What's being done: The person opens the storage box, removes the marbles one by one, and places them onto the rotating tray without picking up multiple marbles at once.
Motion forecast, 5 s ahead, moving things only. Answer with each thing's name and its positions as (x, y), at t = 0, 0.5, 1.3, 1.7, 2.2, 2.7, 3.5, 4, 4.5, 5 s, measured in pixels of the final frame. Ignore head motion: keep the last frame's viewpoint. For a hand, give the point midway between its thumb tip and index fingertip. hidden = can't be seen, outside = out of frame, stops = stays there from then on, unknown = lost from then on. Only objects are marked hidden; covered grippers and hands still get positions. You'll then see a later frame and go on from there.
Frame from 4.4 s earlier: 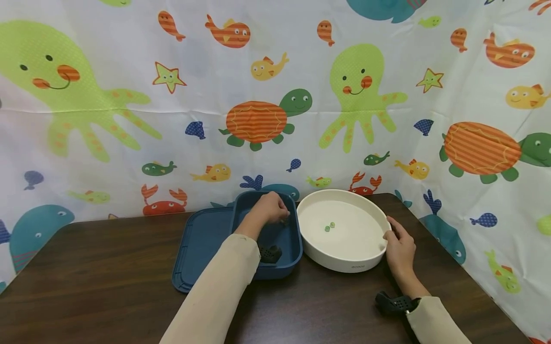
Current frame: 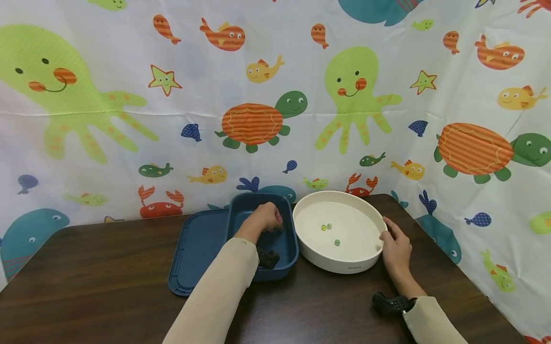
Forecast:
left hand: (265, 226) (265, 226) (265, 225) (263, 224) (266, 218) (277, 208) (304, 215) (303, 220) (303, 213) (276, 208)

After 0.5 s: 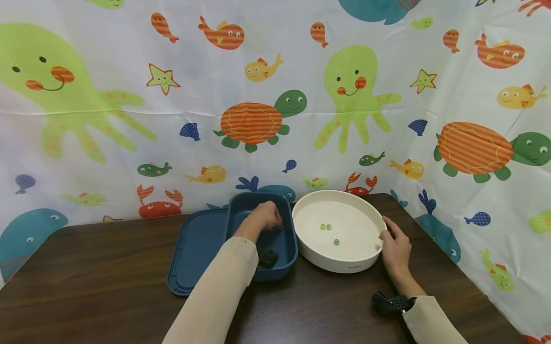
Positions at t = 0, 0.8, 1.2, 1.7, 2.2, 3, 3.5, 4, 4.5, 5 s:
left hand: (264, 225) (264, 224) (262, 223) (265, 217) (276, 207) (303, 214) (302, 220) (302, 213) (275, 208) (267, 218)

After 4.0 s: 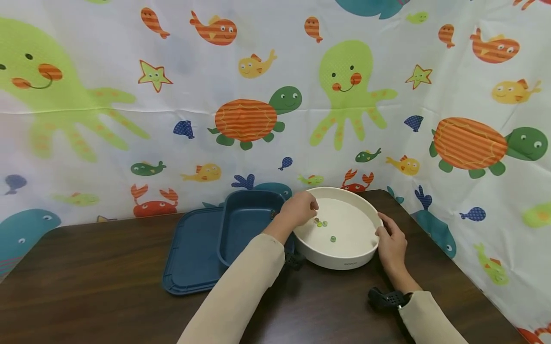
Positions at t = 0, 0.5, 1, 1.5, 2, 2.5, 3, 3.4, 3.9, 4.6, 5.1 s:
yellow-green glass marble: hidden hidden hidden hidden hidden (276, 220) (285, 208) (301, 209) (314, 220) (316, 225) (316, 226)
left hand: (299, 211) (271, 206) (263, 216) (259, 223) (260, 224) (256, 220) (268, 208) (283, 209) (297, 219) (298, 223) (273, 206)

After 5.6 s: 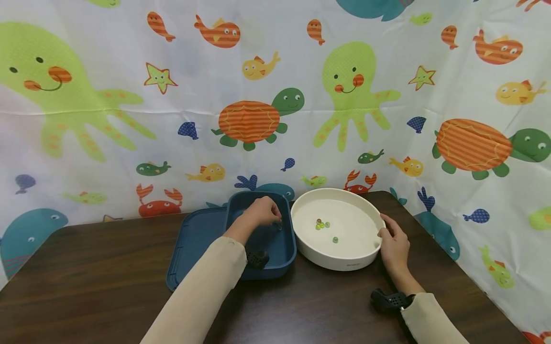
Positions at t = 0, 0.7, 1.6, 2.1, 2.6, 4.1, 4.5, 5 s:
gray-green glass marble: hidden (280, 229) (285, 211) (310, 211) (327, 226) (318, 241) stops
left hand: (264, 220) (263, 227) (270, 211) (292, 212) (307, 225) (266, 218) (265, 221) (264, 224)

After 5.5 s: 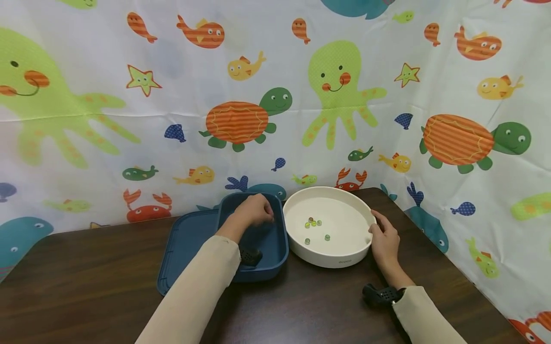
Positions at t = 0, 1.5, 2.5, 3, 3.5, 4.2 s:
green glass marble: (272, 220) (311, 237) (318, 229) stops
reddish-brown glass marble: hidden (273, 226) (273, 226) (273, 226) (274, 228) (279, 206)
left hand: (257, 219) (300, 231) (265, 209) (256, 220) (258, 227) (263, 207)

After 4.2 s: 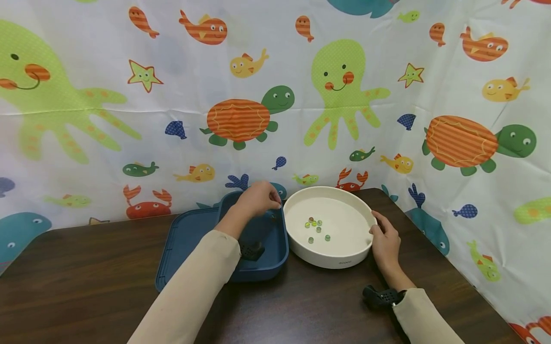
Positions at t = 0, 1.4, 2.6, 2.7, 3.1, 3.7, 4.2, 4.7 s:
reddish-brown glass marble: (280, 205) hidden (309, 227) stops
dark green glass marble: hidden hidden hidden hidden hidden (272, 214) (283, 198) (297, 209)
left hand: (264, 206) (294, 229) (256, 210) (256, 213) (257, 218) (258, 214) (266, 198) (281, 209)

